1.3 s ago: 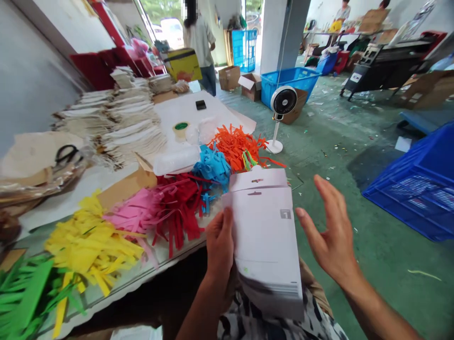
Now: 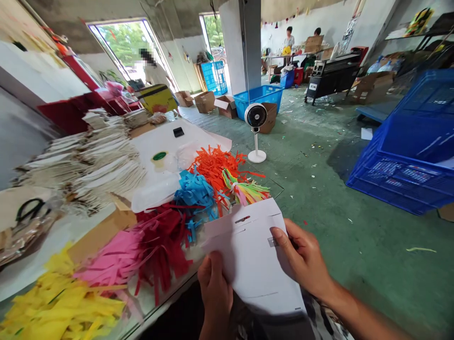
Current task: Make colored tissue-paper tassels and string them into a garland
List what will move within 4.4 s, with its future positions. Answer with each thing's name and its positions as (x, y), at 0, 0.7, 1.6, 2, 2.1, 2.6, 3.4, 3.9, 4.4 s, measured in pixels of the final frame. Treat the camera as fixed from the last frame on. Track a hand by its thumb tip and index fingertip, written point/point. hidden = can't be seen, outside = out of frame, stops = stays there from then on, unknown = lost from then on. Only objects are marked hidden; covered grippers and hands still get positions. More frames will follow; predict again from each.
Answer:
flat white cardboard packaging: (257, 260) (253, 260) (257, 259) (255, 249) (256, 250) (259, 249) (262, 258) stops
left hand: (214, 250)/(223, 253) (214, 245)/(221, 246) (219, 241)/(225, 240) (225, 242)/(217, 229) (223, 243)/(213, 232) (227, 242)/(223, 248) (229, 242)/(225, 248) (233, 242)/(227, 236) (232, 245)/(225, 243)
right hand: (274, 235)/(267, 235) (272, 233)/(264, 242) (274, 226)/(268, 231) (272, 223)/(272, 203) (274, 225)/(275, 207) (280, 223)/(284, 218) (281, 223)/(285, 215) (285, 225)/(286, 214) (284, 224)/(285, 219)

